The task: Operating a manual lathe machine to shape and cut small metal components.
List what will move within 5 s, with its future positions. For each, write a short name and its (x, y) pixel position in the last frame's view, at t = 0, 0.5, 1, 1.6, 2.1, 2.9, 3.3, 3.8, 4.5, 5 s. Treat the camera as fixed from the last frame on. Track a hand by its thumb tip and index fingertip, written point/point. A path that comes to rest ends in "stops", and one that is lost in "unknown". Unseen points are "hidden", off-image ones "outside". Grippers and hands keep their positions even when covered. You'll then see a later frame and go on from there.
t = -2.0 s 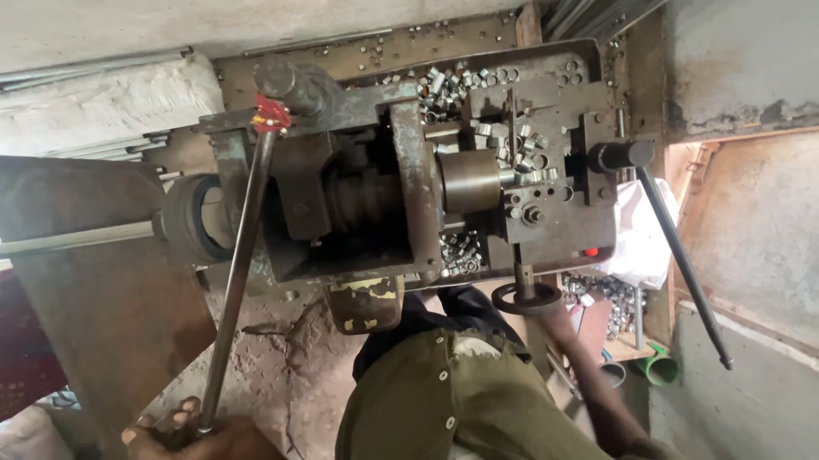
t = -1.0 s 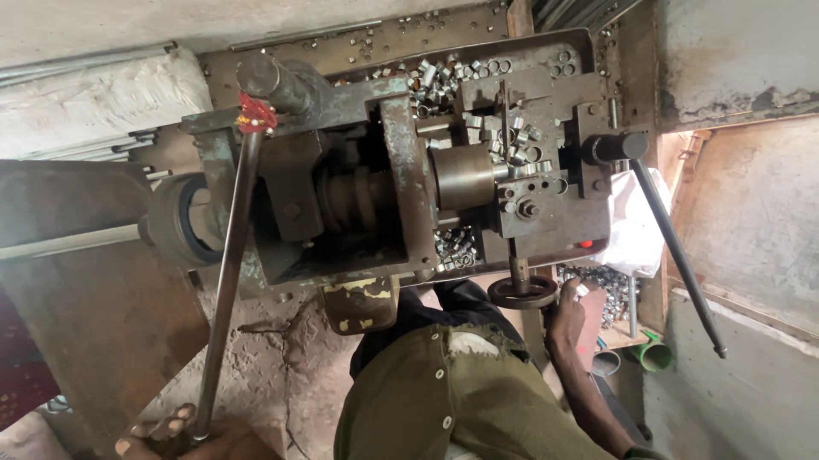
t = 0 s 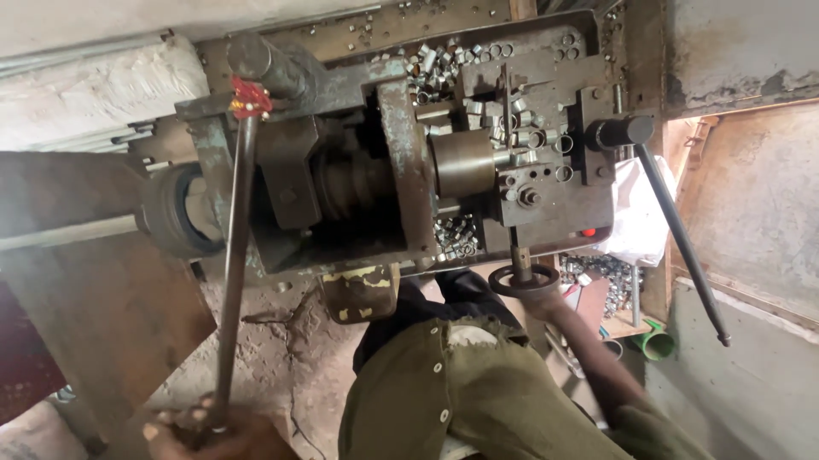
left hand: (194, 417)/(153, 435) (179, 414)/(132, 437) (171, 406)/(131, 439) (170, 406)/(131, 440) (171, 410)/(129, 437) (170, 419)/(127, 443) (167, 409)/(129, 444) (165, 413)/(130, 443) (172, 408)/(133, 437) (183, 407)/(140, 435)
right hand: (509, 287)/(504, 281) (536, 297)/(531, 292) (574, 283)/(549, 301) (579, 275)/(561, 304) (514, 287)/(506, 284) (513, 307)/(509, 302) (510, 297)/(512, 291) (575, 280)/(560, 313) (502, 288)/(506, 290) (506, 300)/(505, 303)

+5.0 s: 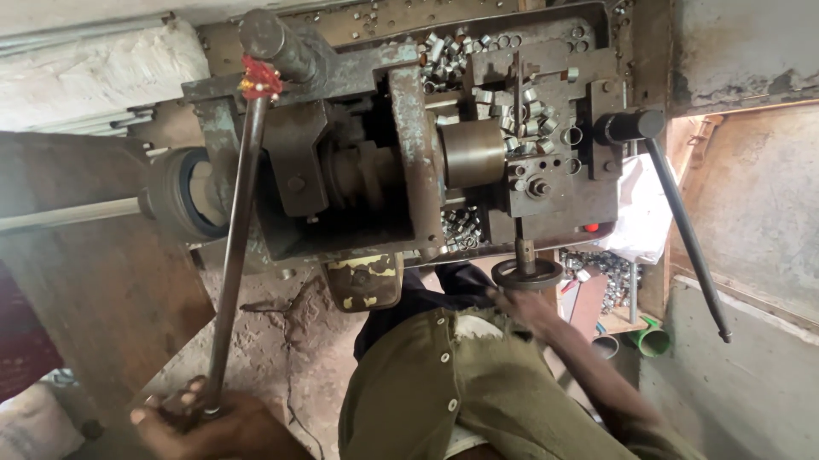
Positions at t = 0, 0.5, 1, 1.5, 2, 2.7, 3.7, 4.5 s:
left hand: (185, 389)/(141, 416) (168, 394)/(129, 422) (179, 401)/(134, 424) (176, 395)/(132, 425) (176, 397)/(134, 425) (197, 399)/(161, 424) (186, 399)/(139, 425) (189, 394)/(147, 420)
right hand: (509, 290)/(508, 293) (519, 296)/(518, 289) (551, 276)/(533, 273) (585, 266)/(552, 286) (522, 278)/(519, 284) (516, 282)/(510, 272) (578, 270)/(548, 278) (525, 278)/(521, 279)

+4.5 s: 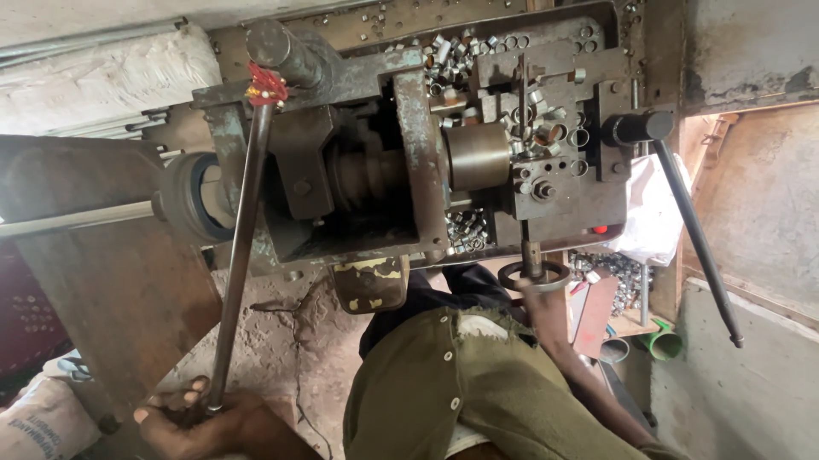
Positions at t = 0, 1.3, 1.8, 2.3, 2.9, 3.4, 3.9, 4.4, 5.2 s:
right hand: (527, 278)/(523, 280) (515, 286)/(511, 276) (586, 270)/(561, 283) (527, 283)/(525, 289) (509, 291)/(502, 284) (530, 298)/(521, 294) (557, 277)/(539, 287) (586, 269)/(563, 291) (553, 288)/(549, 295)

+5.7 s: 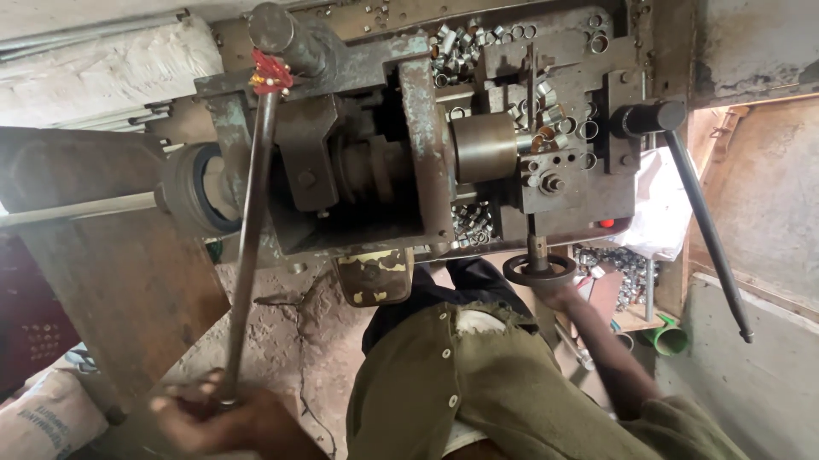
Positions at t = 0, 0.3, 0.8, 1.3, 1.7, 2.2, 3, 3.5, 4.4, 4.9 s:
left hand: (201, 387)/(165, 406) (195, 381)/(149, 407) (186, 379)/(148, 408) (195, 381)/(149, 405) (194, 383)/(146, 407) (198, 386)/(161, 409) (190, 382)/(148, 409) (194, 380)/(149, 408) (195, 381)/(150, 408) (221, 380)/(178, 405)
right hand: (522, 279)/(507, 272) (549, 286)/(543, 279) (574, 266)/(553, 272) (595, 261)/(568, 291) (501, 277)/(512, 275) (509, 286)/(505, 278) (512, 287)/(513, 278) (594, 264)/(561, 290) (525, 274)/(526, 277) (530, 276)/(518, 271)

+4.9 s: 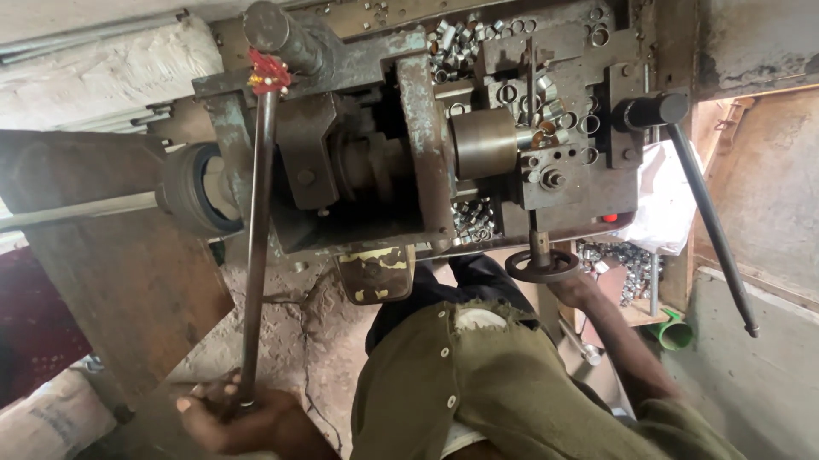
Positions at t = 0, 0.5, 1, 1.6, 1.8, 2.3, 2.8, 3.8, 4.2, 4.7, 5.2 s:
left hand: (226, 376)/(183, 401) (192, 378)/(146, 403) (204, 376)/(153, 405) (202, 380)/(155, 407) (202, 384)/(158, 405) (201, 382)/(154, 406) (208, 380)/(158, 406) (198, 376)/(152, 405) (198, 379)/(153, 406) (195, 383)/(154, 404) (218, 383)/(178, 406)
right hand: (534, 273)/(522, 267) (548, 280)/(545, 268) (592, 261)/(563, 269) (598, 256)/(573, 288) (583, 261)/(558, 283) (557, 286)/(547, 289) (513, 281)/(516, 282) (598, 261)/(570, 286) (597, 257)/(571, 285) (528, 272)/(526, 273) (528, 269)/(517, 265)

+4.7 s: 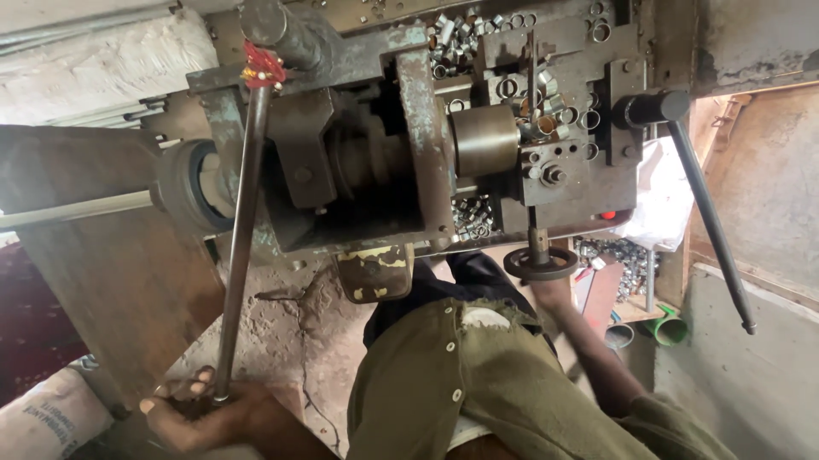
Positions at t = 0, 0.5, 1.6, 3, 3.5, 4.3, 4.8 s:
left hand: (193, 382)/(151, 403) (216, 381)/(175, 405) (199, 373)/(148, 399) (209, 378)/(169, 398) (193, 375)/(149, 399) (198, 374)/(153, 400) (203, 373)/(154, 402)
right hand: (529, 268)/(526, 269) (528, 265)/(517, 261) (596, 258)/(562, 272) (527, 268)/(519, 265) (557, 278)/(554, 269) (598, 257)/(575, 288) (544, 267)/(549, 265)

